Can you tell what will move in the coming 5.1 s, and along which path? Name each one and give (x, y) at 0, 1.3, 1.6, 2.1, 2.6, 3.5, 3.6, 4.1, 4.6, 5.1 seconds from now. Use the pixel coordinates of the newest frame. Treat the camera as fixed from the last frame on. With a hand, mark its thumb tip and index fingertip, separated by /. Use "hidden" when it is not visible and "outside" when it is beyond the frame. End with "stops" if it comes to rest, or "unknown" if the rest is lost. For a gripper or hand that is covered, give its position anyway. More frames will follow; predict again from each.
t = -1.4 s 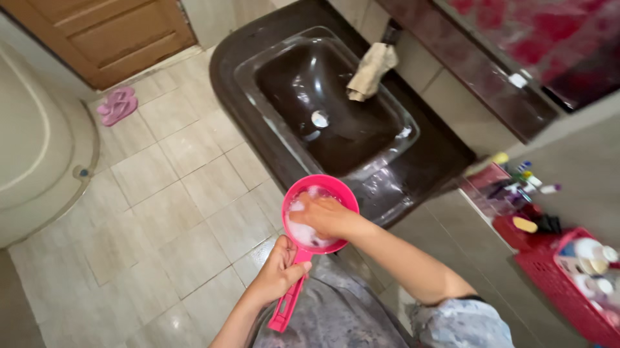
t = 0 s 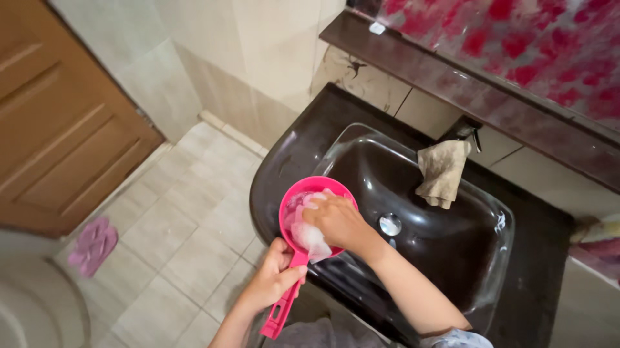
pink plastic water dipper: (314, 226) (279, 131) (278, 125) stops
white soapy cloth: (312, 232) (267, 135) (264, 123) (277, 120) (278, 125) (277, 104) (278, 98) (277, 115) (277, 92) (284, 89)
left hand: (302, 268)/(297, 248) (258, 153)/(262, 152) (251, 143)/(263, 133) (252, 115)/(253, 83) (258, 120)/(266, 108) (268, 111)/(283, 83) (266, 110)/(280, 74) (270, 113)/(288, 86) (274, 103)/(283, 77) (274, 80)/(293, 79)
right hand: (318, 223)/(303, 214) (275, 147)/(265, 124) (276, 130)/(272, 119) (286, 128)/(288, 104) (283, 145)/(282, 124) (272, 116)/(274, 87) (277, 111)/(283, 88) (277, 126)/(284, 88) (274, 101)/(276, 77) (277, 94)/(284, 74)

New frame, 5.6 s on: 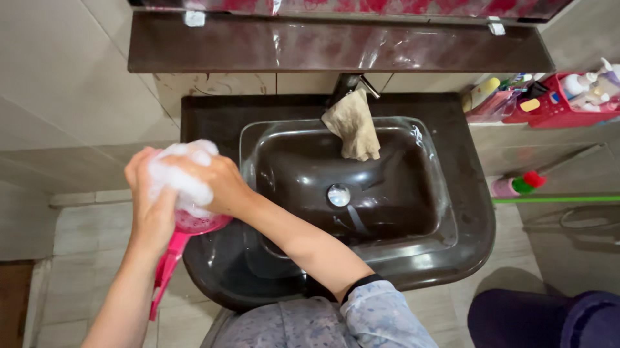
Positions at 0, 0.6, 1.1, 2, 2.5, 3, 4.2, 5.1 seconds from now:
white soapy cloth: (184, 176) (318, 196) (354, 178) (369, 208) (405, 174) (409, 202) (408, 188) (461, 156)
left hand: (171, 183)/(163, 154) (296, 187)/(294, 176) (344, 170)/(346, 162) (361, 209)/(357, 203) (365, 211)/(359, 203) (412, 217)/(409, 200) (413, 207)/(396, 181) (471, 186)/(480, 159)
right hand: (177, 189)/(160, 163) (326, 208)/(326, 162) (356, 178)/(357, 162) (366, 210)/(361, 196) (412, 162)/(403, 158) (407, 197)/(404, 178) (397, 191)/(402, 169) (446, 156)/(449, 146)

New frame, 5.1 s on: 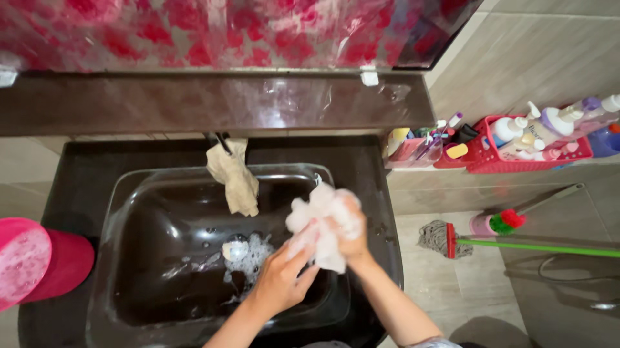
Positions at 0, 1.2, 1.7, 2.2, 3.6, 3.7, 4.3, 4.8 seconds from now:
white soapy cloth: (325, 224) (387, 105) (327, 115) (363, 109) (324, 115) (323, 113) (398, 93) (336, 104)
left hand: (316, 267)/(319, 237) (306, 134)/(304, 124) (299, 135)/(297, 126) (302, 134)/(296, 124) (301, 134)/(297, 117) (301, 135)/(295, 113) (303, 132)/(291, 109) (304, 132)/(290, 120)
right hand: (326, 218)/(329, 207) (372, 110)/(390, 92) (322, 117)/(331, 97) (360, 107)/(366, 86) (313, 157)/(320, 101) (325, 140)/(323, 105) (388, 100)/(397, 86) (317, 114)/(327, 104)

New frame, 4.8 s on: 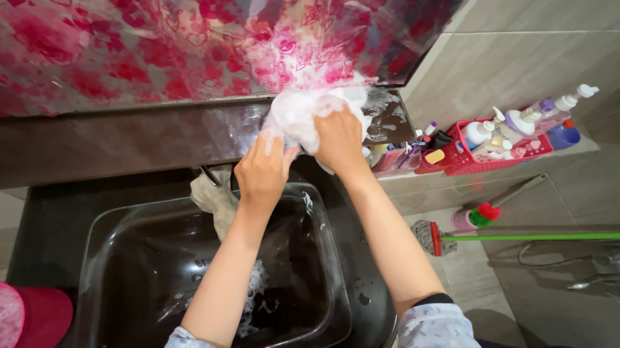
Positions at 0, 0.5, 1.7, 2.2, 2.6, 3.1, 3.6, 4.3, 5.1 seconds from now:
white soapy cloth: (322, 120) (362, 111) (375, 114) (324, 120) (379, 118) (350, 125) (360, 125) (328, 126) (395, 119)
left hand: (296, 150)/(281, 141) (294, 150)/(281, 140) (294, 149)/(280, 144) (290, 151)/(282, 144) (295, 152)/(280, 147) (294, 151)/(281, 144) (285, 153)/(280, 145) (268, 158)/(271, 151) (268, 160)/(272, 148)
right hand: (305, 131)/(313, 120) (346, 114)/(352, 93) (343, 117)/(359, 107) (298, 140)/(302, 122) (351, 131)/(369, 125) (310, 131)/(329, 116) (333, 128)/(340, 115) (287, 141)/(309, 129) (356, 125)/(379, 112)

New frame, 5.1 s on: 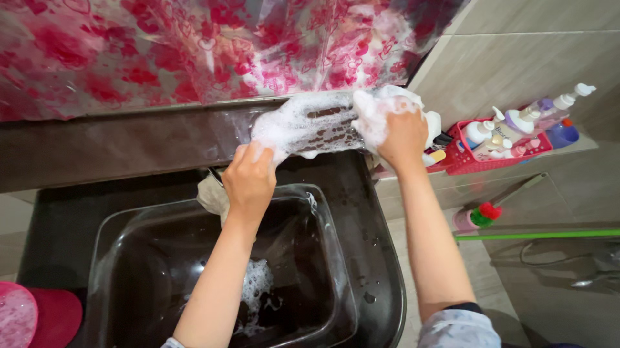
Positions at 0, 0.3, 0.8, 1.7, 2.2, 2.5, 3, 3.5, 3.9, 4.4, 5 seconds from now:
white soapy cloth: (393, 118) (359, 124) (343, 112) (336, 118) (342, 121) (374, 115) (328, 122) (340, 119) (374, 116) (342, 115) (347, 117)
right hand: (355, 124)/(377, 111) (318, 130)/(346, 113) (337, 107)/(341, 90) (320, 128)/(345, 122) (351, 124)/(344, 117) (374, 114)/(369, 104) (313, 132)/(320, 127) (332, 125)/(329, 116) (355, 131)/(369, 105) (343, 131)/(341, 119) (337, 125)/(345, 112)

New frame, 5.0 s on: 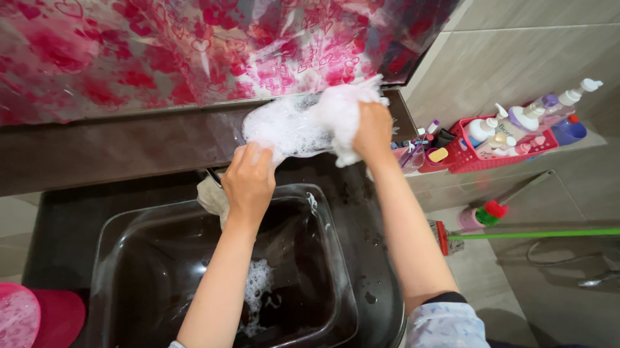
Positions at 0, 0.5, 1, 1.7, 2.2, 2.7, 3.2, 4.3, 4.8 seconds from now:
white soapy cloth: (349, 116) (378, 113) (325, 114) (386, 111) (353, 116) (327, 121) (378, 117) (335, 122) (386, 120)
right hand: (338, 124)/(347, 111) (367, 119)/(382, 106) (326, 129)/(322, 116) (386, 111)/(384, 95) (340, 129)/(351, 106) (317, 130)/(309, 115) (364, 119)/(377, 111) (322, 125)/(312, 117) (367, 116)/(371, 107)

